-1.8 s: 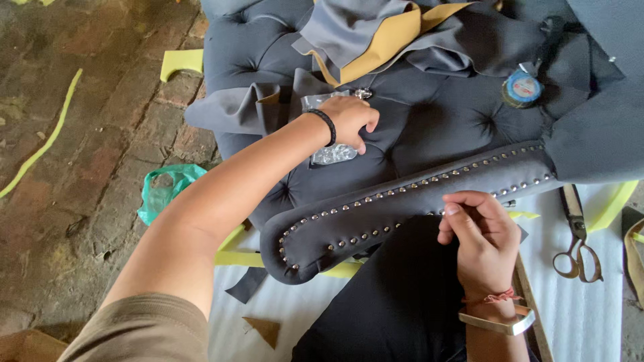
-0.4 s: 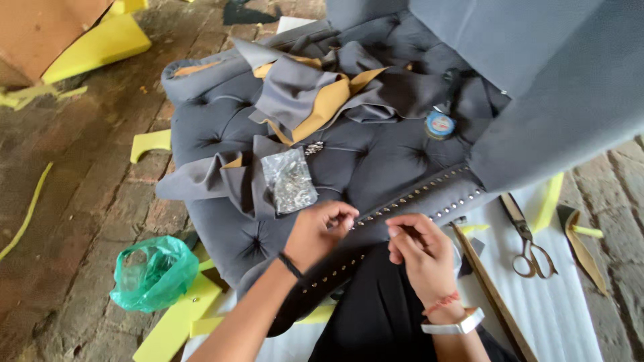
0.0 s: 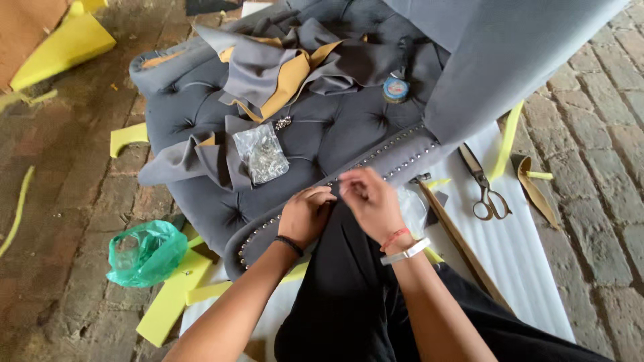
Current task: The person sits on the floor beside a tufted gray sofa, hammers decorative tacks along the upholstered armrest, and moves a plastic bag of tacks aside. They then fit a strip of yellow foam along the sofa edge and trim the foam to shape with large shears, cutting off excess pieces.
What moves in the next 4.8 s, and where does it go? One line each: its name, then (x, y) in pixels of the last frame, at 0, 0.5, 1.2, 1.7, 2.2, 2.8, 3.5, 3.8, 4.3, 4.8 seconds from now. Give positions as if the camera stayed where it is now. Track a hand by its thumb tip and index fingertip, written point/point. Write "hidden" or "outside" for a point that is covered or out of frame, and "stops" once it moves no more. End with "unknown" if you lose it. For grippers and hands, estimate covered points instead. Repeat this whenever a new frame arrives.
wooden-handled hammer: (461, 241) (461, 241) (460, 246) (508, 271) (527, 273) (497, 262) (520, 296) stops
left hand: (328, 203)/(331, 199) (324, 217)/(327, 209) (320, 213)/(325, 205) (321, 215)/(326, 208) (321, 213)/(326, 204) (243, 237)/(238, 220) (248, 281)/(239, 273) (262, 313)/(259, 305) (271, 310)/(263, 289) (201, 284)/(204, 278)
right hand: (341, 192)/(341, 184) (497, 272)/(504, 253) (461, 269)/(469, 250) (508, 269)/(507, 261) (499, 247)/(494, 244) (490, 264)/(493, 246) (449, 212)/(459, 188) unknown

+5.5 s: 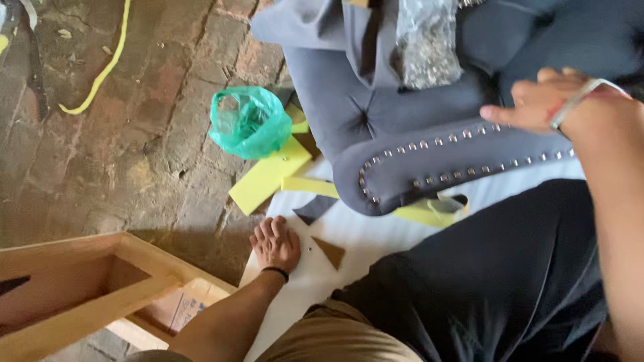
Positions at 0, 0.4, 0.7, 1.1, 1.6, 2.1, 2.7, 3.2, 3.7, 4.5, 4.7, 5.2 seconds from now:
gray tufted sofa chair: (493, 90) (493, 90) (493, 90) (493, 90) (493, 90) (493, 90) (493, 90) outside outside outside outside outside
left hand: (291, 230)/(283, 218) (296, 238)/(286, 220) (298, 243)/(289, 226) (287, 233)/(276, 216) (290, 232)/(277, 215) (349, 176)/(347, 166) (414, 159)/(398, 149) (413, 150)/(397, 138) (428, 129)/(387, 134) outside outside unknown
right hand: (484, 116)/(519, 107) (489, 122)/(526, 114) (498, 126)/(539, 113) (479, 119)/(528, 106) (482, 112)/(517, 108) (482, 135)/(505, 114) outside outside outside outside outside unknown

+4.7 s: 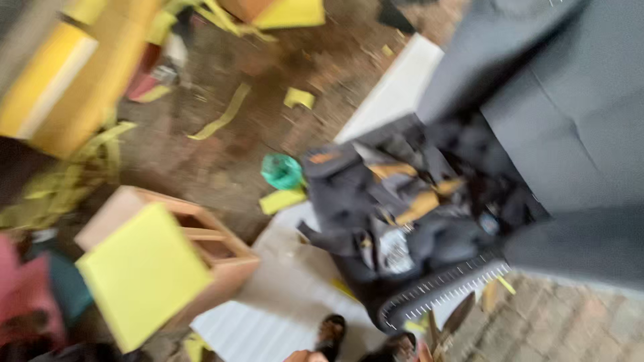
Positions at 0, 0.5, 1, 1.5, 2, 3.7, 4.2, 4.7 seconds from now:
large metal shears: (450, 330) (397, 257) (417, 258) (379, 182) (318, 42) outside outside outside
left hand: (325, 353)/(320, 355) (168, 354)/(169, 346) outside/(168, 350) (146, 296)/(153, 284) (82, 64)/(90, 61) outside outside outside
right hand: (423, 316)/(418, 331) (372, 303)/(380, 314) (390, 316)/(401, 330) (362, 219)/(371, 232) (279, 54)/(289, 70) outside unknown

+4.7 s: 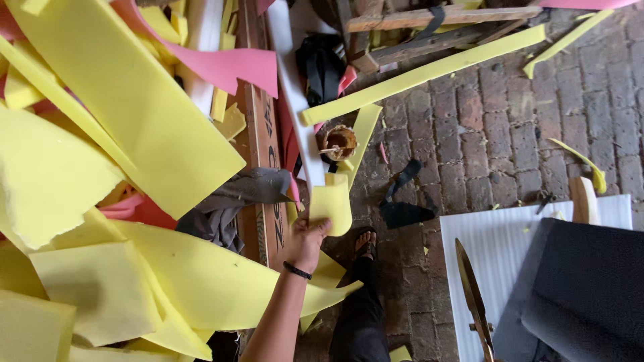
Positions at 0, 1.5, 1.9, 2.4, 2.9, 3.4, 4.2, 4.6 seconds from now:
large metal shears: (477, 312) outside outside outside outside outside outside outside
wide yellow foam strip: (330, 206) outside outside outside outside outside outside outside
left hand: (330, 219)/(325, 202) outside outside outside (516, 357)/(512, 355) (508, 342)/(506, 339) outside outside
right hand: (458, 339)/(467, 346) outside outside outside outside outside outside outside

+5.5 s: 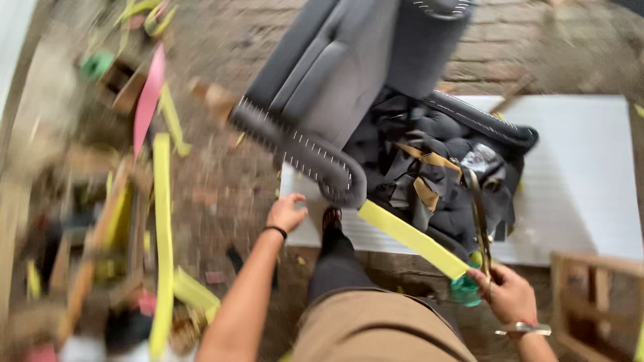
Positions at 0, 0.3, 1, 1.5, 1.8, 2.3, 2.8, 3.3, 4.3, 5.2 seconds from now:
large metal shears: (483, 241) (427, 219) (506, 358) (547, 259) (567, 172) (440, 124) (423, 153) (410, 169) (432, 157) (437, 177)
gray tufted sofa chair: (367, 131) (366, 121) (372, 97) (374, 95) (389, 91) (388, 104) (372, 126) (357, 133) (382, 155) (371, 160)
left hand: (305, 214)/(301, 199) (322, 210)/(341, 179) (374, 196)/(402, 156) (397, 188)/(424, 146) (365, 116)/(364, 103) (280, 127)/(274, 137) (282, 212)/(276, 222) (274, 231)/(270, 244) (325, 249)/(321, 258) (323, 284)/(317, 294)
right hand: (470, 272)/(474, 277) (407, 247)/(410, 256) outside (523, 281)/(533, 294) (566, 207)/(578, 218) (431, 152)/(452, 139) (421, 175)/(442, 163) (417, 185)/(434, 169) (441, 180)/(455, 160) (454, 199)/(462, 175)

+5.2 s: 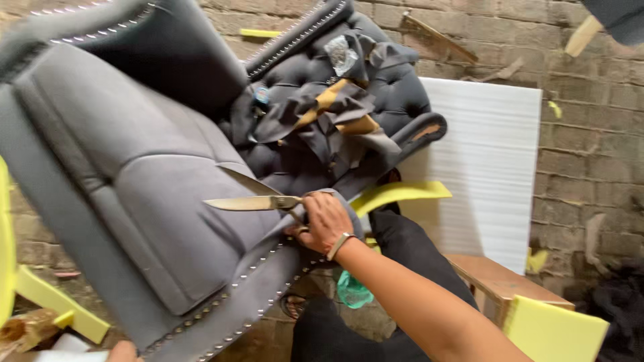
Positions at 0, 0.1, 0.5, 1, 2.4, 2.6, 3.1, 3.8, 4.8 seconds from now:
large metal shears: (272, 202) (289, 208) (372, 204) (391, 141) (546, 80) (513, 66) (401, 71) (407, 108) (371, 137)
gray tufted sofa chair: (221, 161) (230, 166) (234, 170) (226, 147) (257, 150) (264, 157) (264, 155) (301, 147) (301, 147)
left hand: (139, 325)/(135, 334) (139, 326)/(133, 335) (163, 335)/(154, 344) (214, 301)/(201, 311) (324, 142)/(316, 139) (320, 144)/(313, 141) (309, 146)/(307, 147) (366, 116)/(354, 113) (405, 227)/(395, 237)
right hand: (291, 233)/(305, 201) (305, 236)/(320, 205) (338, 221)/(359, 216) (368, 161)/(386, 159) (565, 108)/(578, 92) (531, 89)/(540, 78) (429, 78)/(434, 63) (430, 106)/(421, 90) (368, 116)/(360, 124)

